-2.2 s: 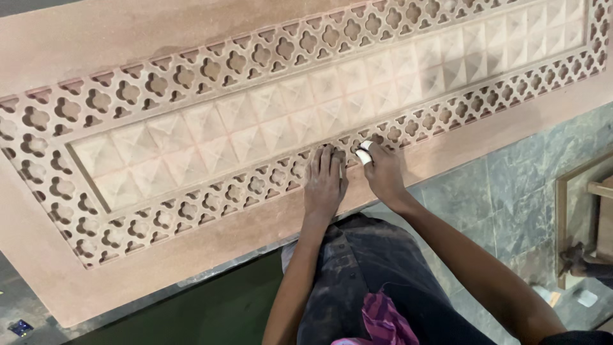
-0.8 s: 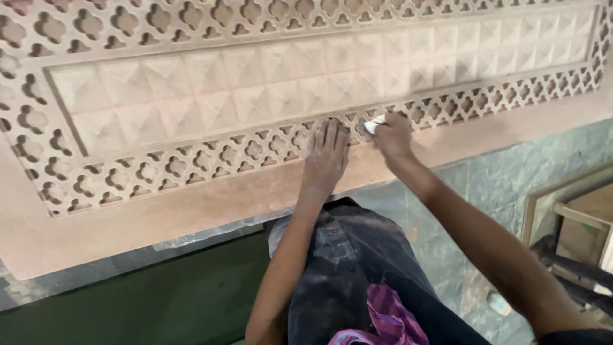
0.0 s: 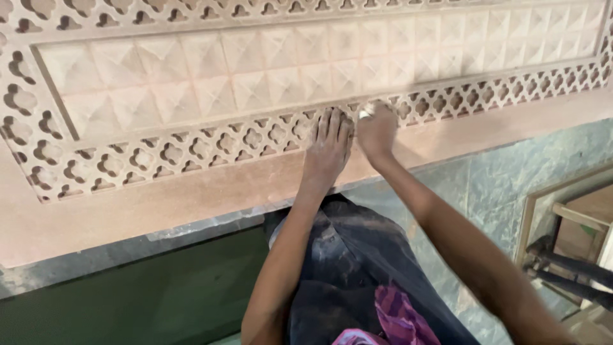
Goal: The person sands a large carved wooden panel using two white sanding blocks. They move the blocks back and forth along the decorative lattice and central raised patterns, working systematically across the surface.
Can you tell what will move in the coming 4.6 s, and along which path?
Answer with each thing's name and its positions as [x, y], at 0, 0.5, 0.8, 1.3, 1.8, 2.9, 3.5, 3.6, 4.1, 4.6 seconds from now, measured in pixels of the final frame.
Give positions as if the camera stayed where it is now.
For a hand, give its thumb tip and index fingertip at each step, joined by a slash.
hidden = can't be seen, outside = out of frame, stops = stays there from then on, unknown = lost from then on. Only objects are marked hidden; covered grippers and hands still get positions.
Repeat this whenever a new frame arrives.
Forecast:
left hand: [350, 133]/[345, 117] [351, 127]/[346, 111] [348, 130]/[345, 112] [322, 135]/[303, 114] [316, 129]/[296, 109] [320, 124]/[300, 105] [313, 122]/[292, 101] [309, 115]/[287, 98] [301, 116]/[287, 103] [301, 116]/[287, 102]
right hand: [369, 114]/[369, 110] [383, 122]/[373, 117] [385, 117]/[376, 114] [367, 103]/[338, 102] [365, 104]/[330, 101] [363, 103]/[357, 98] [353, 100]/[346, 96] [342, 91]/[338, 89] [340, 106]/[327, 99] [333, 96]/[328, 93]

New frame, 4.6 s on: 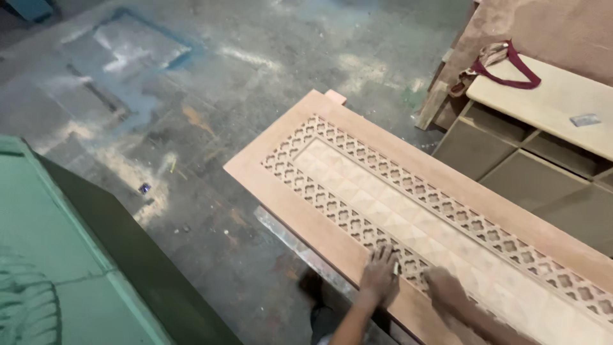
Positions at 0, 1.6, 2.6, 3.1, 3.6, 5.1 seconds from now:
small folded dark gray sandpaper: hidden hidden [420, 293] [425, 311] [432, 307] [435, 299]
left hand: [394, 274]/[394, 257] [391, 221]/[388, 210] [407, 285]/[411, 285] [413, 295]/[420, 300] [419, 299]/[421, 298] [429, 288]/[435, 291]
right hand: [425, 282]/[422, 278] [410, 251]/[409, 239] [417, 290]/[414, 286] [419, 310]/[418, 305] [427, 312]/[429, 302] [437, 307]/[437, 297]

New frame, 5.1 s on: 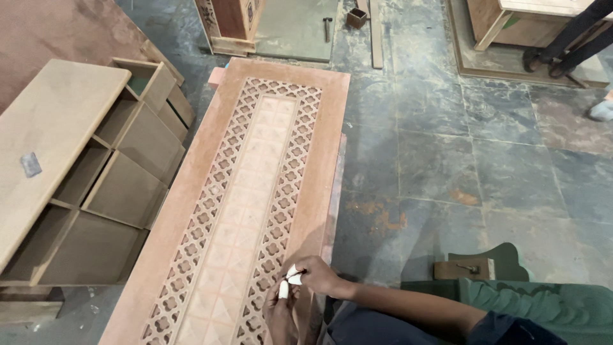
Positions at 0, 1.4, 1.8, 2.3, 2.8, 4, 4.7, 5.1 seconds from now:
small folded dark gray sandpaper: [291, 277] [265, 289] [261, 279] [262, 269] [259, 276] [260, 280] [265, 263] [274, 249]
left hand: [283, 284]/[283, 274] [253, 340]/[245, 338] [253, 336]/[245, 338] [257, 331]/[247, 333] [257, 327]/[248, 329] [254, 328]/[245, 330] [267, 318]/[255, 319] [270, 311]/[262, 309]
right hand: [299, 277]/[290, 277] [276, 281]/[262, 291] [274, 275]/[261, 286] [277, 265]/[264, 275] [260, 272]/[257, 276] [274, 268]/[259, 281] [277, 262]/[261, 269] [279, 243]/[274, 252]

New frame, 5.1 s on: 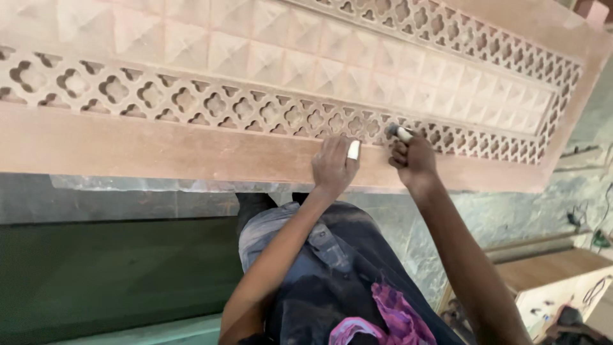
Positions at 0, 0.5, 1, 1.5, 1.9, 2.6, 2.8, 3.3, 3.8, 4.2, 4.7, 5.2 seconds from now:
small folded dark gray sandpaper: [393, 129] [378, 144] [379, 138] [380, 133] [369, 134] [350, 136] [349, 145] [357, 142] [365, 151] [337, 149] [352, 124] hidden
left hand: [352, 150]/[352, 140] [356, 155]/[355, 145] [358, 154]/[359, 141] [360, 152]/[359, 143] [360, 151]/[358, 144] [343, 158]/[342, 151] [328, 167]/[329, 155] [337, 164]/[337, 154] [334, 157]/[336, 149] [332, 151]/[339, 147] [347, 120]/[350, 110] [335, 120]/[335, 117]
right hand: [401, 133]/[391, 131] [381, 157]/[377, 140] [385, 152]/[380, 137] [383, 140]/[378, 135] [381, 145]/[376, 133] [351, 158]/[359, 138] [341, 165]/[356, 143] [346, 159]/[365, 135] [356, 166]/[363, 154] [338, 183]/[339, 170] [379, 171]/[387, 161] [387, 164]/[395, 153]

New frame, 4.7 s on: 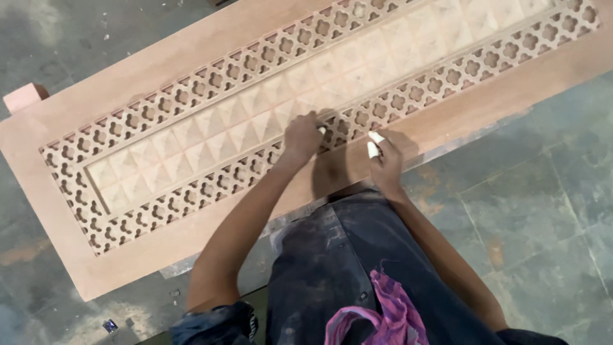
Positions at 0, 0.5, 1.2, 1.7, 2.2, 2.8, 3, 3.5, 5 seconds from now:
left hand: [316, 129]/[315, 120] [311, 135]/[311, 133] [317, 127]/[311, 131] [311, 133]/[315, 137] [319, 129]/[316, 130] [318, 135]/[318, 134] [324, 131]/[327, 118] [337, 120]/[335, 121] [327, 129]/[321, 129]
right hand: [370, 145]/[370, 132] [368, 135]/[366, 123] [369, 137]/[366, 121] [364, 136]/[364, 122] [367, 134]/[368, 121] [372, 137]/[370, 123] [371, 133]/[369, 120] [384, 122]/[384, 111] [393, 124]/[389, 111]

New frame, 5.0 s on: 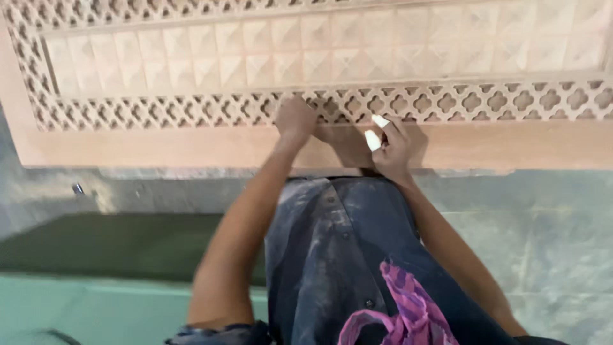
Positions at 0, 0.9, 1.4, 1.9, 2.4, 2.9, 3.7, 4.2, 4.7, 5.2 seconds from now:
small folded dark gray sandpaper: hidden [335, 142] [334, 134] [326, 129] [312, 116] [317, 123] [326, 99] [316, 114] [321, 114] [303, 119]
left hand: [311, 105]/[307, 102] [338, 139]/[348, 149] [332, 143]/[333, 134] [321, 136]/[319, 124] [281, 141]/[274, 133] [285, 139]/[274, 131] [291, 139]/[282, 129] [291, 136]/[283, 128] stops
right hand: [373, 135]/[377, 120] [343, 143]/[335, 135] [336, 139]/[326, 131] [327, 132]/[317, 126] [330, 127]/[316, 126] [328, 128]/[312, 124] [338, 102]/[329, 105] [324, 111]/[314, 112] [329, 107]/[322, 113] [312, 123]/[306, 122]

